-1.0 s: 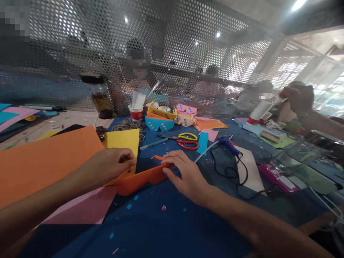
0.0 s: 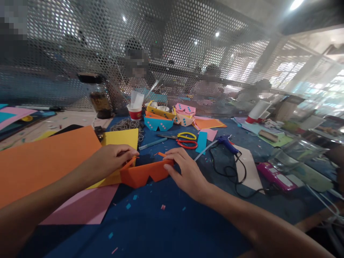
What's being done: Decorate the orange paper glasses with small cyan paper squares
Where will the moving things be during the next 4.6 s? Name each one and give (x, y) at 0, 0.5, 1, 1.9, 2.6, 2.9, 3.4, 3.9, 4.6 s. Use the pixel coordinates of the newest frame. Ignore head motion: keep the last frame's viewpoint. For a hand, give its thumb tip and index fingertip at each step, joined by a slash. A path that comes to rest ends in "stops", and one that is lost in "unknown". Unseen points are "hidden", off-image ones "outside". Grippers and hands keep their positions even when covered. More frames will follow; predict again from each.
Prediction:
orange paper glasses: (148, 171) (151, 167) stops
left hand: (138, 151)/(137, 161) (141, 160)/(139, 158) (137, 162)/(138, 160) (130, 153)/(130, 153) (120, 167)/(125, 163) (121, 169)/(125, 166) (122, 170)/(125, 170) stops
right hand: (167, 166)/(163, 161) (169, 164)/(166, 158) (169, 164)/(165, 157) (173, 153)/(170, 152) (171, 155)/(169, 159) (170, 157)/(168, 160) stops

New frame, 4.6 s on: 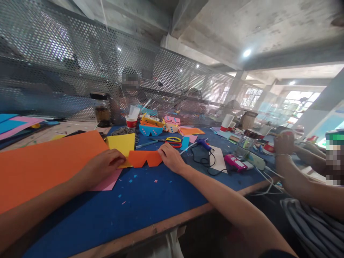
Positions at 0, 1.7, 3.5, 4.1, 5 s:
orange paper glasses: (146, 158) (141, 152) stops
cyan paper strip: (185, 143) (185, 142) (182, 134) (160, 136) (123, 153)
left hand: (124, 159)/(124, 162) (124, 160)/(124, 164) (125, 159)/(125, 163) (126, 155)/(126, 153) unknown
right hand: (159, 150)/(158, 154) (185, 138)/(188, 136) (184, 127)/(185, 125) (162, 133)/(163, 130) (135, 158)/(136, 159)

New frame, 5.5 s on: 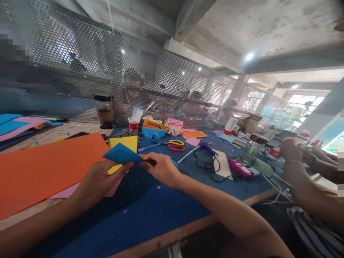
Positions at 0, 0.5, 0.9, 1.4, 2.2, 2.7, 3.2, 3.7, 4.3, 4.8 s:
right hand: (140, 164)/(141, 166) (140, 164)/(141, 165) (141, 164)/(141, 165) (141, 163)/(141, 164) (141, 163)/(142, 164) (141, 162)/(142, 164) (142, 162)/(142, 163) (141, 164)/(143, 164) (143, 159)/(146, 159) (147, 156)/(149, 158)

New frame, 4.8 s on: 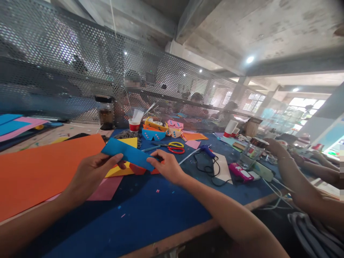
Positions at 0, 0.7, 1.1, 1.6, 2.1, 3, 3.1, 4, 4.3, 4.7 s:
cyan paper strip: (129, 153) (130, 153) (132, 153) (133, 153) (133, 153) (129, 153) (133, 164) (140, 197) (133, 194) (130, 195)
left hand: (125, 156)/(123, 166) (121, 155)/(120, 165) (122, 156)/(120, 165) (124, 156)/(122, 167) (122, 155)/(121, 165) (117, 150)/(117, 157) (121, 154)/(121, 162) (136, 175)/(129, 184) (136, 173)/(128, 182) (136, 172)/(128, 180)
right hand: (147, 159)/(148, 161) (149, 158)/(151, 161) (151, 156)/(152, 159) (153, 154)/(154, 157) (155, 152)/(154, 156) (151, 157)/(151, 165) (152, 155)/(151, 162) (143, 165)/(144, 166) (145, 161)/(146, 164) (147, 158)/(147, 164)

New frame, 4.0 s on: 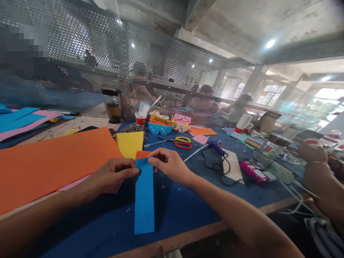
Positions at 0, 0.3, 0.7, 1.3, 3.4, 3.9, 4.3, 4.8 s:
cyan paper strip: (145, 193) (137, 190) (135, 190) (137, 185) (135, 194) (134, 201) (132, 201) (130, 204)
red and yellow scissors: (176, 141) (176, 141) (176, 141) (176, 141) (165, 158) stops
left hand: (141, 171)/(134, 179) (140, 168)/(133, 176) (140, 167)/(133, 175) (141, 168)/(134, 175) (142, 175)/(134, 183) (145, 177)/(132, 186) (145, 179)/(136, 186) (145, 177)/(139, 185)
right hand: (148, 160)/(149, 161) (150, 157)/(151, 160) (151, 154)/(152, 160) (156, 149)/(156, 154) (153, 174)/(161, 168) (153, 173)/(161, 168) (154, 172)/(160, 170) (153, 174)/(159, 172)

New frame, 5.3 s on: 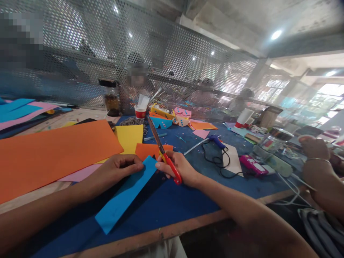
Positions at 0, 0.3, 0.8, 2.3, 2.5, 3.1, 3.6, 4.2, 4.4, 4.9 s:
cyan paper strip: (128, 193) (128, 192) (127, 191) (124, 192) (121, 194) (115, 193) (112, 188) stops
red and yellow scissors: (163, 152) (163, 152) (164, 152) (163, 151) (161, 152) (157, 155) (161, 160) (164, 161) stops
left hand: (147, 167)/(140, 174) (146, 166)/(141, 174) (146, 165)/(141, 173) (149, 168)/(146, 177) (151, 168)/(149, 177) (148, 165)/(145, 175) (142, 157)/(142, 165) (141, 154)/(142, 161) stops
right hand: (153, 167)/(159, 167) (152, 168)/(158, 165) (154, 167)/(159, 168) (153, 168)/(158, 167) (151, 169)/(156, 167) (152, 173)/(156, 171) (159, 172)/(165, 167) (160, 175)/(170, 166) stops

